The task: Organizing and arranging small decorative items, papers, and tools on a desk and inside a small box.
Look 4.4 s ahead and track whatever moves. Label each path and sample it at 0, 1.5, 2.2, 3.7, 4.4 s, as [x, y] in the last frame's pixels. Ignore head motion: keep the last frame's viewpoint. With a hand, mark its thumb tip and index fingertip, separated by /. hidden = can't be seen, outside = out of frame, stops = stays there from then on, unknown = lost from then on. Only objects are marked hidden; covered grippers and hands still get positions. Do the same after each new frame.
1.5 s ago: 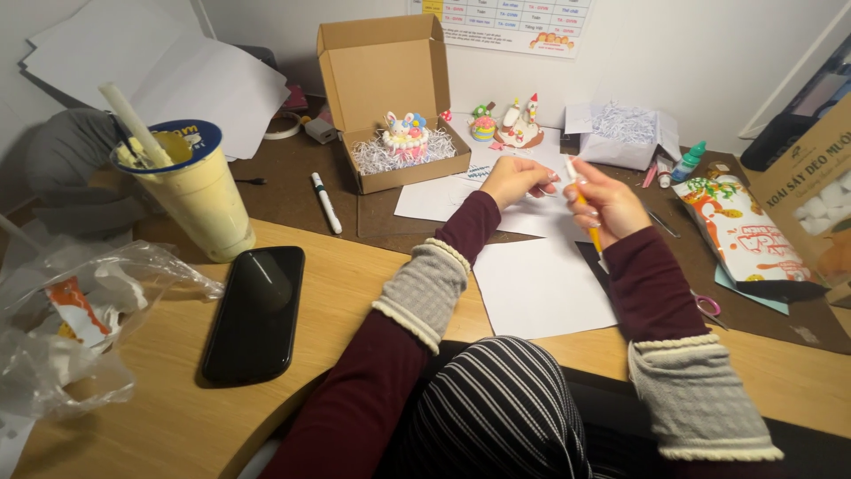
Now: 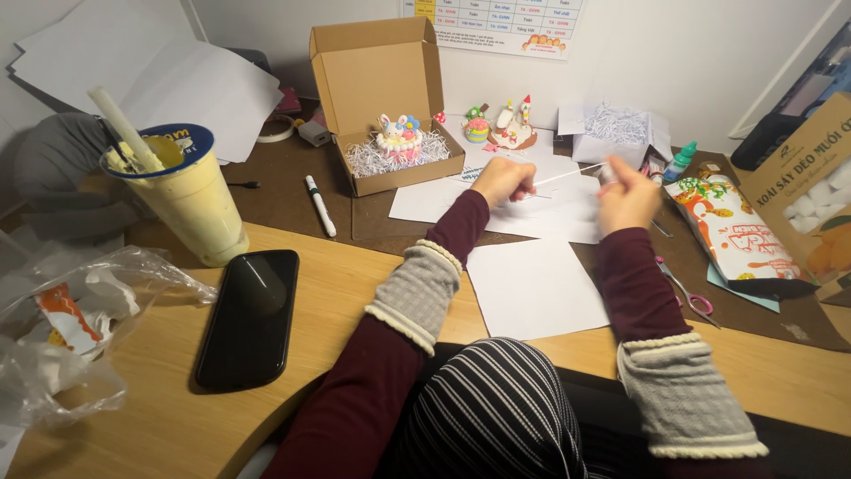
yellow sculpting tool with white tips: [608, 186] [598, 198] [598, 211] [582, 206] [593, 193]
thin white paper strip: hidden hidden [559, 165] [549, 177] [544, 199]
left hand: [537, 180]/[535, 187] [505, 175]/[507, 176] [517, 193]/[526, 187] [542, 182]/[540, 190] [535, 188]/[539, 196]
right hand: [616, 182]/[612, 157] [600, 184]/[597, 163] [594, 177]/[590, 151] [584, 194]/[569, 164] [599, 187]/[593, 160]

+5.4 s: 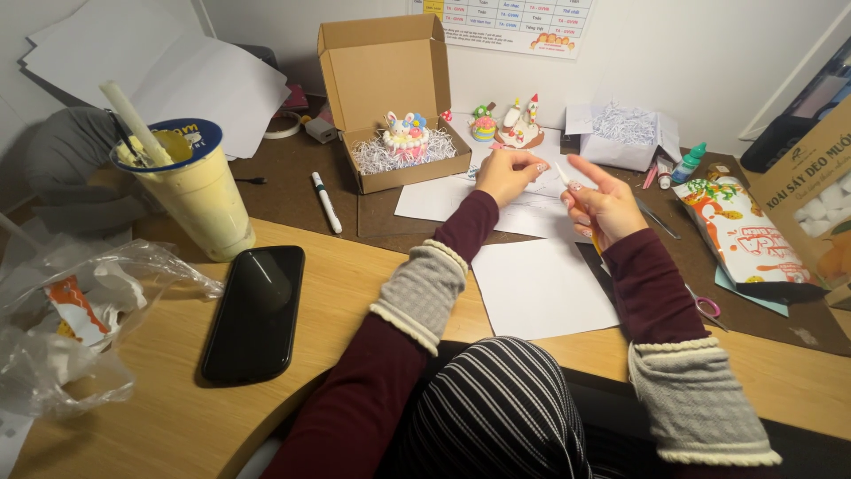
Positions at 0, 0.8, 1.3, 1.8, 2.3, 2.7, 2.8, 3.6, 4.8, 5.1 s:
yellow sculpting tool with white tips: [582, 213] [578, 214] [578, 212] [587, 201] [610, 186] [603, 196] [603, 196] [595, 200] [607, 204] [595, 207]
thin white paper strip: [545, 165] [542, 148] [546, 178] [543, 192] [497, 134] hidden hidden hidden hidden hidden
left hand: [543, 169]/[547, 166] [530, 150]/[535, 140] [549, 171]/[553, 174] [538, 180]/[540, 186] [506, 141]/[504, 143] [425, 144]/[425, 128] [430, 144]/[423, 131] [518, 181]/[519, 179] [510, 183]/[513, 179] [502, 172]/[509, 164]
right hand: [572, 191]/[573, 157] [566, 189]/[553, 166] [567, 188]/[555, 161] [587, 178]/[578, 149] [613, 173]/[612, 142] [605, 176]/[601, 149] [607, 175]/[601, 148] [596, 184]/[591, 157] [608, 169]/[604, 137] [592, 172]/[590, 141]

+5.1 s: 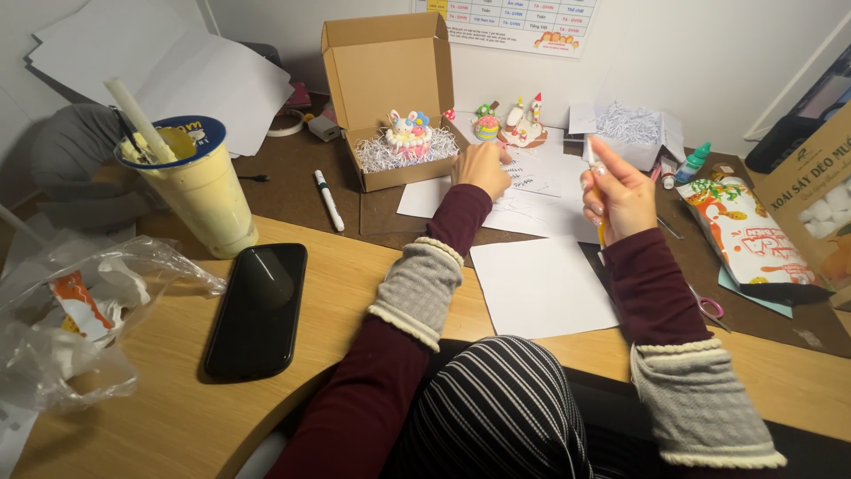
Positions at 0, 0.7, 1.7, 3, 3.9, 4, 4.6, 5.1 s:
yellow sculpting tool with white tips: [597, 204] [589, 206] [566, 218] [594, 211] [618, 194] [593, 215] [642, 184] [583, 209]
thin white paper strip: [565, 142] [564, 149] [543, 201] [568, 170] [546, 177] [546, 175] [549, 188] [552, 179]
left hand: [505, 169]/[511, 161] [554, 139]/[560, 138] [537, 195]/[533, 193] [561, 177]/[567, 179] [540, 171]/[542, 178] [542, 170]/[545, 176] [546, 186]/[546, 196] [552, 170]/[557, 170]
right hand: [594, 169]/[592, 138] [587, 175]/[582, 146] [564, 210]/[546, 187] [584, 181]/[573, 155] [623, 175]/[626, 148] [583, 189]/[578, 155] [653, 179]/[651, 149] [573, 190]/[561, 165]

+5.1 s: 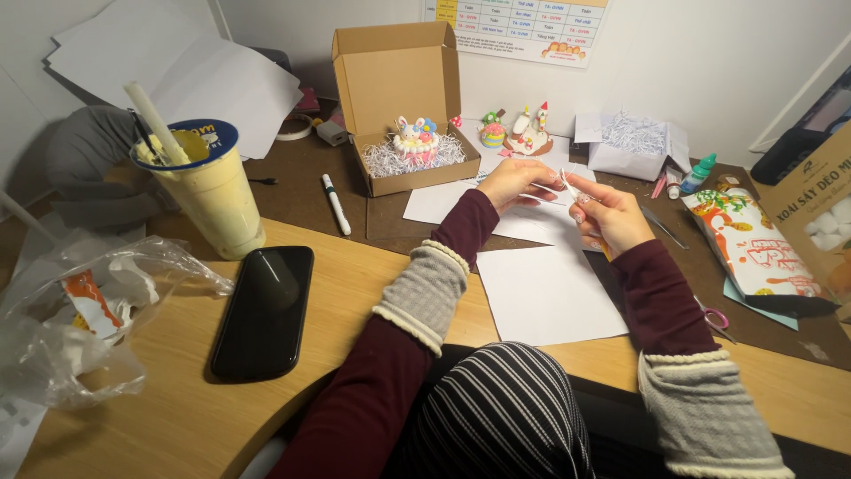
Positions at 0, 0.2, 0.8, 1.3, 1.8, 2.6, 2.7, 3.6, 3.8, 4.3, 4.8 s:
yellow sculpting tool with white tips: [588, 218] [580, 214] [575, 211] [597, 207] [610, 196] [608, 197] [606, 198] [595, 204] [597, 204] [599, 226] [607, 226]
left hand: [557, 179]/[561, 179] [554, 180]/[558, 180] [553, 184]/[556, 183] [550, 190]/[554, 192] [430, 135]/[413, 120] [396, 136]/[392, 132] [397, 147]/[399, 138] [513, 214]/[510, 203] [518, 200]/[518, 202] [526, 195]/[528, 194] [522, 199]/[526, 199]
right hand: [578, 199]/[566, 174] [575, 203]/[561, 178] [581, 204]/[564, 181] [601, 194]/[587, 167] [618, 195]/[602, 167] [615, 197]/[596, 172] [612, 196]/[599, 171] [602, 200]/[584, 176] [604, 198]/[585, 176] [589, 196]/[582, 176] [595, 195]/[583, 178]

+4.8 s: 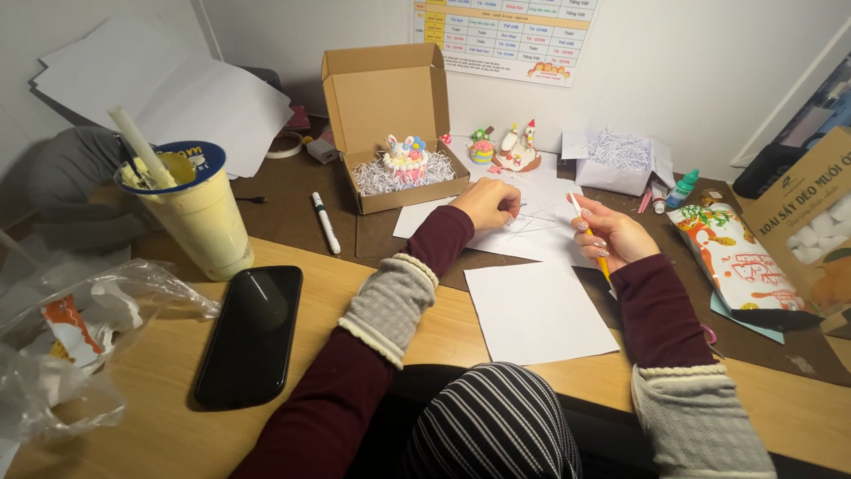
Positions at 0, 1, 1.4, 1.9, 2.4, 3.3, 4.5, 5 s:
yellow sculpting tool with white tips: [593, 243] [604, 235] [617, 225] [577, 245] [585, 247] [583, 244] [567, 228] [635, 206]
thin white paper strip: hidden [557, 198] [585, 164] [530, 145] [556, 205] [550, 217] [550, 214] [538, 231]
left hand: [510, 217]/[513, 218] [508, 220]/[514, 222] [528, 214]/[529, 210] [536, 168]/[541, 168] [554, 205]/[551, 210] [539, 211]/[542, 211] [541, 202]/[541, 208] [536, 221]/[541, 231]
right hand: [581, 214]/[569, 196] [599, 204]/[593, 176] [622, 190]/[621, 155] [563, 222]/[546, 197] [568, 217]/[555, 195] [569, 215]/[557, 192] [561, 220]/[551, 190] [642, 204]/[639, 175]

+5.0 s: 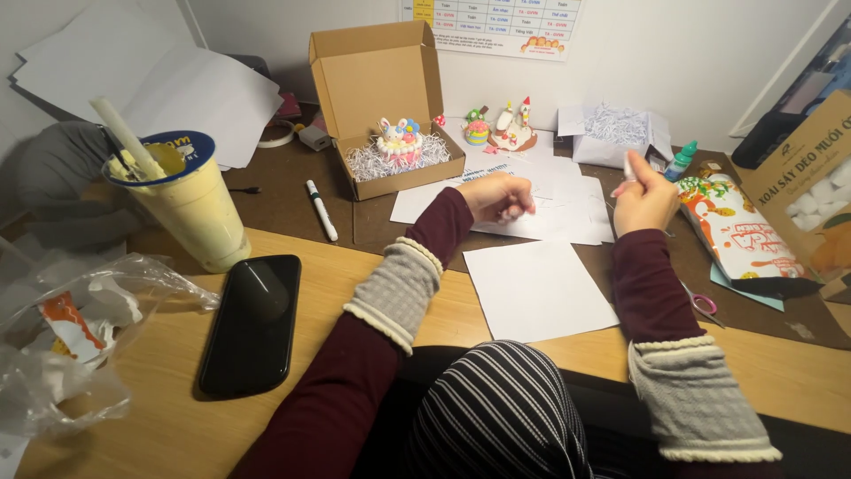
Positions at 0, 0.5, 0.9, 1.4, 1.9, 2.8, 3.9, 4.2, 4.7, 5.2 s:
yellow sculpting tool with white tips: [630, 184] [568, 211] [630, 188] [605, 195] [584, 206] [568, 229] stops
thin white paper strip: [532, 213] [552, 201] [514, 189] hidden hidden hidden hidden hidden hidden hidden
left hand: [530, 203]/[536, 213] [539, 192]/[543, 195] [521, 176]/[523, 181] [400, 140]/[397, 146] [403, 130]/[397, 120] [411, 140]/[416, 142] [415, 147]/[423, 152] [416, 149]/[424, 154] [419, 151]/[427, 157] [425, 153]/[429, 154]
right hand: [637, 181]/[633, 152] [559, 200]/[545, 174] [638, 185]/[631, 160] [612, 190]/[603, 166] [585, 209]/[594, 173] [684, 215]/[751, 184] [792, 275]/[795, 277] [766, 286]/[785, 283] [761, 283]/[773, 288] [780, 300]/[772, 306]

